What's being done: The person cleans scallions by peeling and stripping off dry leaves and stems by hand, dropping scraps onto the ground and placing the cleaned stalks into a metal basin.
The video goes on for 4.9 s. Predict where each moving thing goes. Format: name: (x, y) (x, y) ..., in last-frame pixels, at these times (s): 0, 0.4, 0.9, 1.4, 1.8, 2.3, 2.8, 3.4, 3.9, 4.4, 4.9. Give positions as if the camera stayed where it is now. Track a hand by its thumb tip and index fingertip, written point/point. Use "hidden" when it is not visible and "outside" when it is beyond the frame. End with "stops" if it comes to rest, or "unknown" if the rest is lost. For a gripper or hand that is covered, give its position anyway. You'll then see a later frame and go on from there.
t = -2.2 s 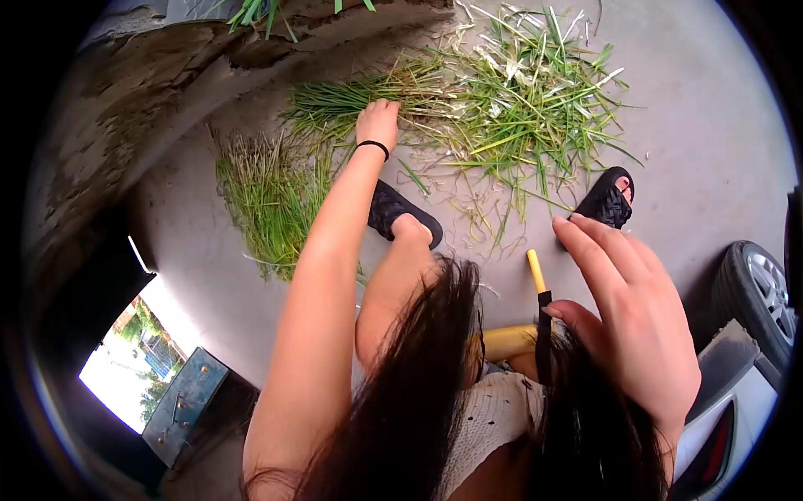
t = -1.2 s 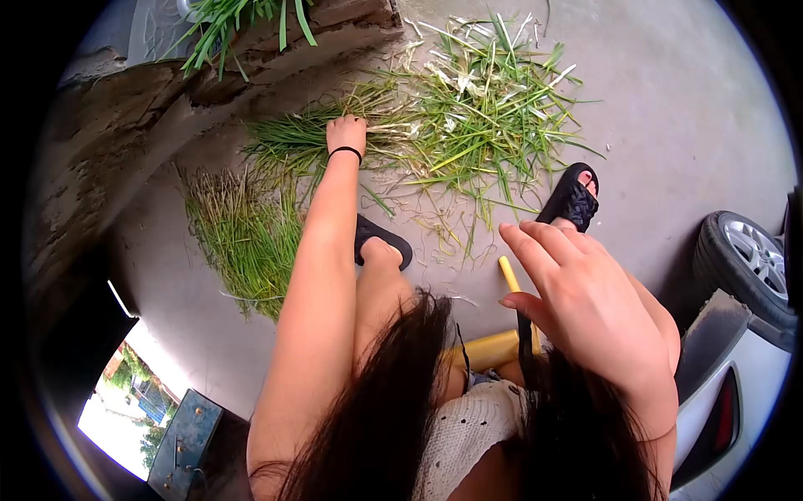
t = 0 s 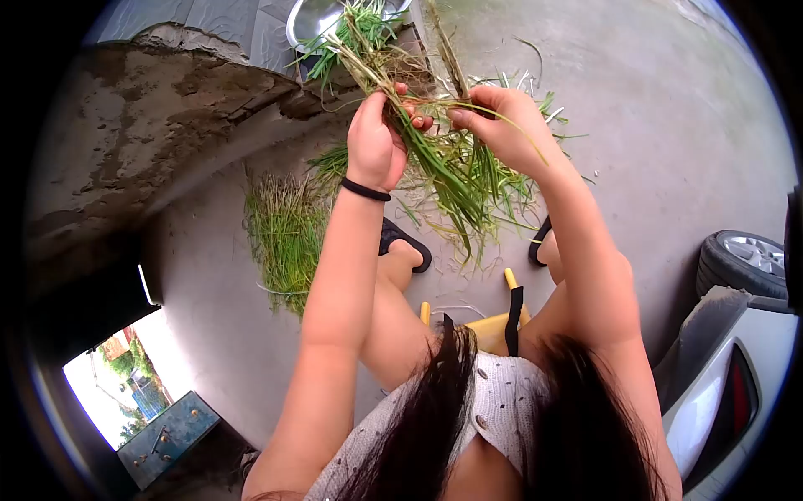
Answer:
bunch of uncleaned scallions: (399, 115) (322, 94) hidden hidden hidden hidden hidden hidden hidden hidden hidden
scallion with green leaves: (467, 106) (528, 108) (481, 116) (485, 117) (495, 112) (476, 113) (499, 107) (497, 126) (492, 120) (497, 118) (505, 122)
scallion with green leaves: (462, 98) (525, 108) (477, 122) (460, 124) (442, 127) (376, 114) (452, 118) (463, 132) (456, 123) (465, 123) (467, 125)
left hand: (381, 92)/(403, 90) (322, 89)/(320, 96) (474, 115)/(483, 112) (478, 108)/(490, 112) (450, 96)/(461, 105) (326, 86)/(337, 81) (481, 105)/(478, 100) (498, 137)/(503, 127) (492, 123)/(496, 117) (499, 114)/(509, 126) (496, 123)/(510, 144)
right hand: (454, 114)/(461, 116) (509, 79)/(514, 94) (491, 86)/(475, 93) (498, 96)/(497, 82) (499, 104)/(493, 96) (502, 124)/(493, 121) (507, 101)/(506, 97) (571, 67)/(565, 58) (599, 68)/(592, 70) (505, 99)/(506, 104) (566, 57)/(566, 59)

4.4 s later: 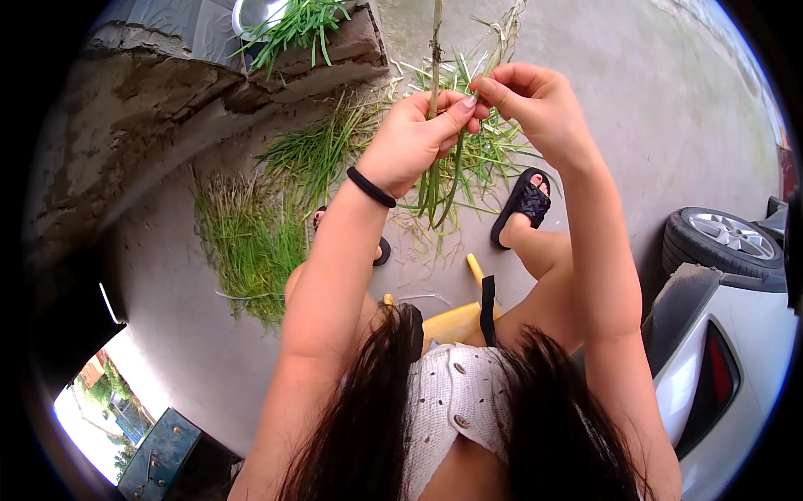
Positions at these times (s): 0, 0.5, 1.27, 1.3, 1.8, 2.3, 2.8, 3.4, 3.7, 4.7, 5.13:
scallion with green leaves: (469, 106) (481, 112) (467, 106) (464, 108) (476, 118) (466, 114) (461, 117) (475, 110) (480, 113) (427, 112) (428, 103)
scallion with green leaves: (433, 113) (437, 115) (415, 119) (415, 121) (428, 122) (419, 117) (418, 118) (423, 117) (427, 119) (392, 115) (383, 129)
left hand: (473, 103)/(484, 116) (471, 114)/(486, 136) (459, 125)/(467, 135) (460, 124)/(468, 133) (479, 128)/(475, 127) (461, 118)/(463, 122) (460, 119)/(460, 124) (471, 126)/(456, 123) (478, 128)/(461, 124) (429, 88)/(431, 89) (407, 75)/(414, 76)
right hand: (480, 85)/(479, 90) (549, 41)/(548, 42) (575, 53)/(577, 55) (567, 51)/(566, 55) (475, 107)/(481, 98) (482, 96)/(471, 70) (513, 71)/(510, 46) (610, 60)/(608, 57) (495, 86)/(500, 92) (524, 81)/(525, 61) (447, 102)/(422, 114)

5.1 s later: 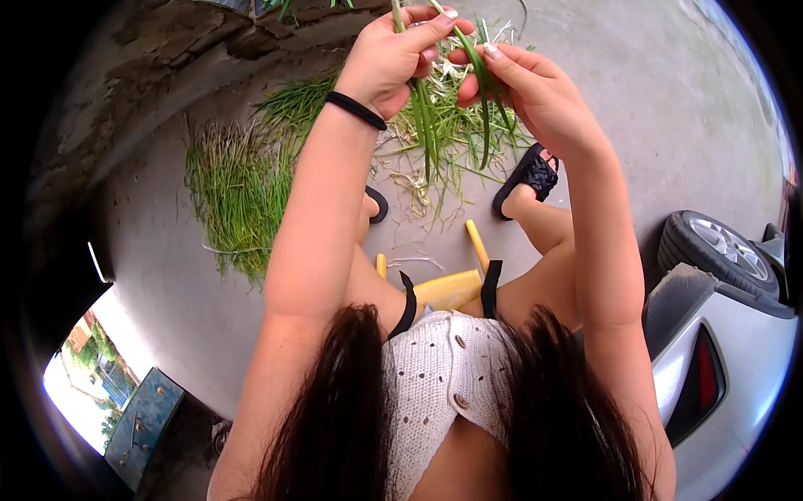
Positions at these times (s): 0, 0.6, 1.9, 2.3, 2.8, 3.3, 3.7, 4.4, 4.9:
scallion with green leaves: (467, 48) (431, 36) (409, 18) (559, 54) (524, 67) (549, 60) (543, 58) (587, 48) (549, 53)
scallion with green leaves: (412, 69) (356, 62) (366, 50) (486, 89) (488, 79) (496, 54) (500, 55) (502, 72) (504, 66)
left hand: (447, 16)/(453, 19) outside outside (496, 41)/(526, 61) (479, 30)/(514, 38) (484, 44)/(488, 43) (509, 47)/(479, 39) (510, 65)/(507, 65) (505, 61)/(504, 64)
right hand: (491, 48)/(458, 58) (493, 70)/(468, 73) (535, 60)/(543, 32) (563, 17)/(541, 15) (482, 73)/(492, 68) (506, 47)/(505, 59) (508, 44)/(507, 61) (555, 25)/(548, 23) (519, 47)/(513, 48)

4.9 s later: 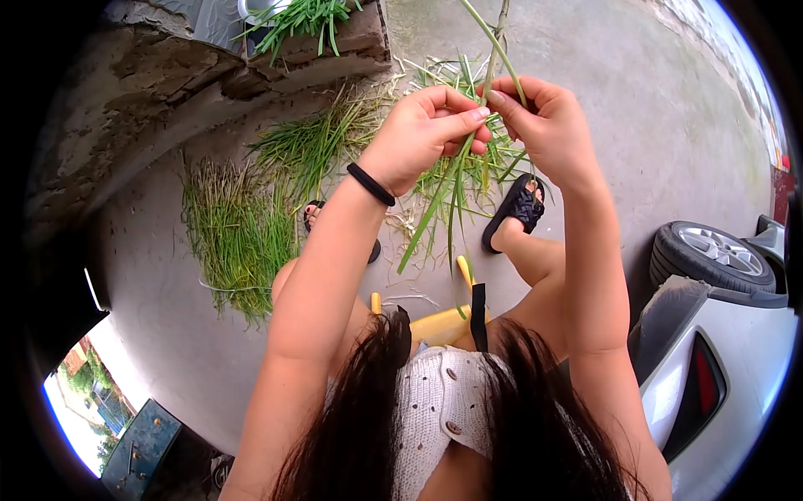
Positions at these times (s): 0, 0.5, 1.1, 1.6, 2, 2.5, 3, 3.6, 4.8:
scallion with green leaves: (522, 98) (518, 91) (590, 112) (513, 136) (526, 87) (615, 111) (558, 83) (543, 82) (533, 85)
scallion with green leaves: (479, 115) (474, 113) (451, 124) (457, 137) (478, 94) (461, 98) (485, 96) stops
left hand: (480, 112)/(479, 114) (476, 104)/(486, 109) (461, 91)/(474, 104) (483, 111)/(490, 118) (483, 104)/(480, 106) (463, 105)/(469, 112) (482, 97)/(489, 96) (483, 98)/(486, 107) (480, 97)/(482, 103)
right hand: (492, 95)/(488, 95) (497, 85)/(494, 87) (562, 55)/(554, 49) (483, 79)/(485, 90) (494, 66)/(490, 82) (659, 73)/(648, 75) (527, 62)/(522, 63) (512, 67)/(507, 74) (503, 76)/(499, 78)

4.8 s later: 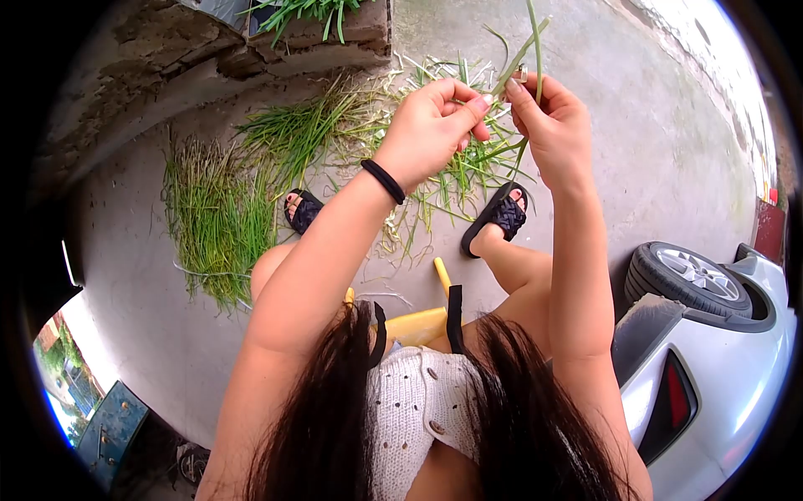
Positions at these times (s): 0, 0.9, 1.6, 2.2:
scallion with green leaves: (538, 98) (595, 101) (575, 95) (572, 93)
scallion with green leaves: (489, 100) (491, 112) (490, 118) (490, 123)
left hand: (486, 102)/(486, 109) (485, 111)/(492, 131) (487, 116)/(497, 129) (488, 124)/(492, 134)
right hand: (511, 84)/(506, 86) (579, 87)/(573, 93) (555, 72)/(542, 72) (550, 76)/(541, 77)

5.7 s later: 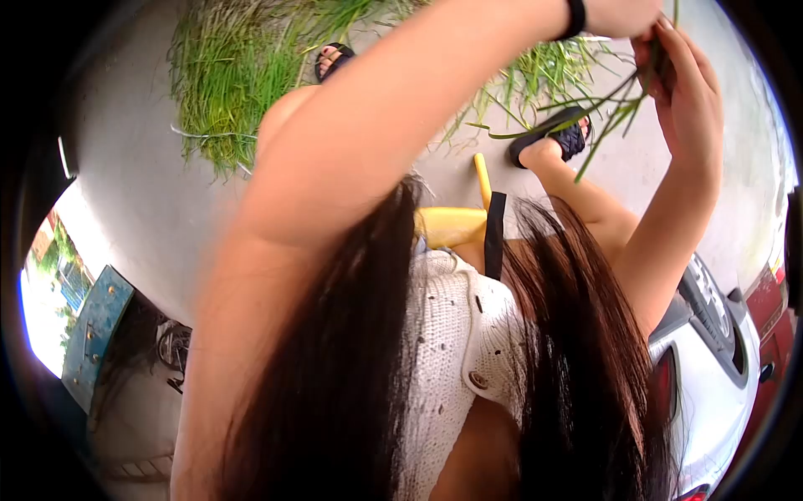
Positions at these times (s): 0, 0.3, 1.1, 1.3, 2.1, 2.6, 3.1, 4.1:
scallion with green leaves: (652, 75) hidden hidden hidden hidden outside (720, 65) (692, 28)
scallion with green leaves: (634, 78) hidden hidden hidden hidden outside (680, 34) (670, 5)
left hand: outside (705, 28)/(699, 25) unknown
right hand: (668, 24)/(642, 25) (697, 61)/(677, 41) (363, 71)/(368, 65) (362, 63)/(367, 58) outside outside (708, 25)/(680, 18) (682, 24)/(658, 43)

